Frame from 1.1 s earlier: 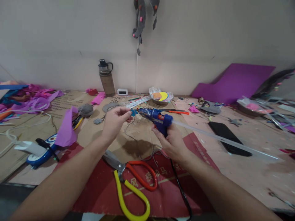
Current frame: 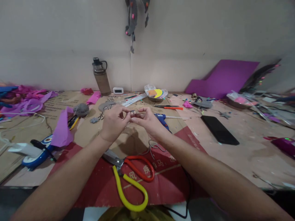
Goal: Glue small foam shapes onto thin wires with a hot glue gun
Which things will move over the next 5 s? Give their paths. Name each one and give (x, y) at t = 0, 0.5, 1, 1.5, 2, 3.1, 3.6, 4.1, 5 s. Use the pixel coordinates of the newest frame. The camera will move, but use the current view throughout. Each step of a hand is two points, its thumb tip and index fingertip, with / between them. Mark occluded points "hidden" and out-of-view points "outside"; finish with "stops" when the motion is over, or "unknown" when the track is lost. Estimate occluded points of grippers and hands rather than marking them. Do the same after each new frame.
blue foam star on a thin string: (132, 114) (134, 115) (136, 116) (137, 117) (136, 116) (135, 116) (135, 117) (137, 118) (133, 116)
left hand: (129, 113)/(130, 114) (134, 112)/(132, 111) (136, 115)/(136, 115) (137, 116)/(139, 115) (137, 116)/(139, 114) (135, 113)/(134, 115) (136, 114)/(133, 115) (138, 116)/(136, 115) (134, 112)/(131, 114)
right hand: (132, 118)/(140, 111) (139, 112)/(137, 113) (138, 111)/(137, 115) (138, 112)/(139, 115) (138, 111)/(140, 118) (137, 112)/(139, 119) (137, 112)/(140, 118) (138, 112)/(141, 118) (136, 115)/(137, 117)

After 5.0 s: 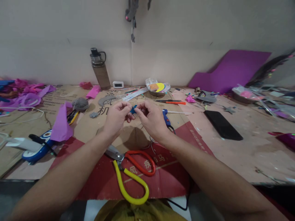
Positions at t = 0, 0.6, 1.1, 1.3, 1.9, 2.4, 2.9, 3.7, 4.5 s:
blue foam star on a thin string: (133, 110) (135, 110) (139, 111) (139, 111) (136, 114) (136, 109) (137, 107) (140, 108) (139, 111)
left hand: (134, 106)/(131, 108) (136, 107)/(132, 109) (138, 107)/(138, 110) (136, 106)/(136, 107) (137, 112)/(136, 113) (136, 108)/(133, 110) (136, 109)/(133, 110) (138, 110)/(137, 113) (138, 116)/(136, 118)

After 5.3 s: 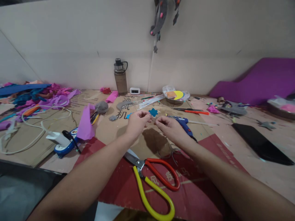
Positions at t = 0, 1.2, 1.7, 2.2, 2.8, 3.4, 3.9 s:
blue hot glue gun: (183, 123) (180, 122) (182, 124) (183, 118) (184, 116) (183, 112) (183, 112)
right hand: (155, 122)/(158, 127) (178, 122)/(185, 123) (181, 128)/(186, 132) (180, 124)/(183, 124) (178, 122)/(183, 119) (176, 119)/(181, 115) (177, 119)/(181, 117)

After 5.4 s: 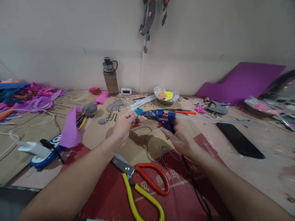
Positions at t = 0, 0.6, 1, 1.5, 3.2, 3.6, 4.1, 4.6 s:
blue hot glue gun: (165, 118) (164, 118) (164, 118) (164, 118) (168, 115) (171, 116) (170, 121) (175, 126)
left hand: (138, 114)/(138, 118) (141, 115)/(140, 118) (141, 115)/(140, 118) (141, 115)/(140, 118) (139, 114)/(139, 117) (139, 113)/(137, 116) (137, 112)/(137, 112) (136, 111)/(136, 112)
right hand: (160, 127)/(160, 121) (161, 127)/(160, 122) (161, 127)/(160, 121) (161, 127)/(159, 118) (164, 125)/(165, 123) (165, 121)/(168, 120) (163, 117)/(166, 117) (139, 113)/(141, 116)

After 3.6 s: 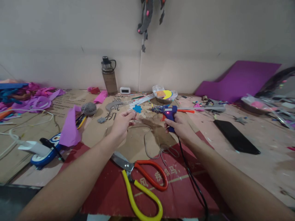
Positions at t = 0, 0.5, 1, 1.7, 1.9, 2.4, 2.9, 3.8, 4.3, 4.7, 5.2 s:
blue hot glue gun: (169, 114) (168, 120) (178, 124) stops
blue foam star on a thin string: (137, 109) (139, 107) (136, 106) (137, 106) (138, 106) (139, 105) (143, 108) (139, 113) (137, 108) (137, 108) (140, 110)
left hand: (138, 111)/(136, 115) (136, 110)/(136, 111) (134, 109)/(135, 110) (136, 109)/(135, 111) (136, 110)/(135, 111) (140, 110)/(137, 111) (139, 111)/(139, 111) (140, 118)/(139, 119) (137, 115)/(137, 116) (142, 114)/(137, 116) (145, 116)/(144, 116)
right hand: (163, 119)/(166, 118) (161, 116)/(164, 115) (137, 111)/(139, 114) (139, 109)/(140, 116) (139, 109)/(141, 116) (140, 109)/(143, 109) (145, 111)/(147, 114) (143, 115)/(144, 113) (143, 115)/(143, 116) (142, 112)/(143, 114) (146, 112)/(145, 113)

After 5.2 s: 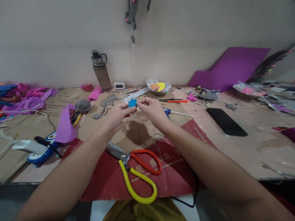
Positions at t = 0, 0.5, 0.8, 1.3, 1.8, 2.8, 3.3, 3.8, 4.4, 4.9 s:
blue foam star on a thin string: (132, 103) (131, 107) (132, 109) (134, 114) (135, 115) (139, 117) (139, 121) (137, 119) (134, 113) (135, 113)
left hand: (137, 108)/(136, 108) (134, 109)/(132, 111) (134, 111)/(133, 113) (135, 114)/(133, 116) (135, 113)/(135, 116) (140, 113)/(138, 118) (141, 121)/(140, 121) (140, 117)/(137, 118) (137, 110)/(134, 111) (138, 110)/(135, 111)
right hand: (138, 105)/(138, 106) (137, 110)/(136, 110) (137, 111)/(137, 112) (137, 114)/(139, 116) (139, 115)/(143, 115) (142, 117)/(147, 117) (141, 119)/(145, 121) (142, 112)/(142, 114) (139, 111)/(140, 112) (139, 108)/(141, 109)

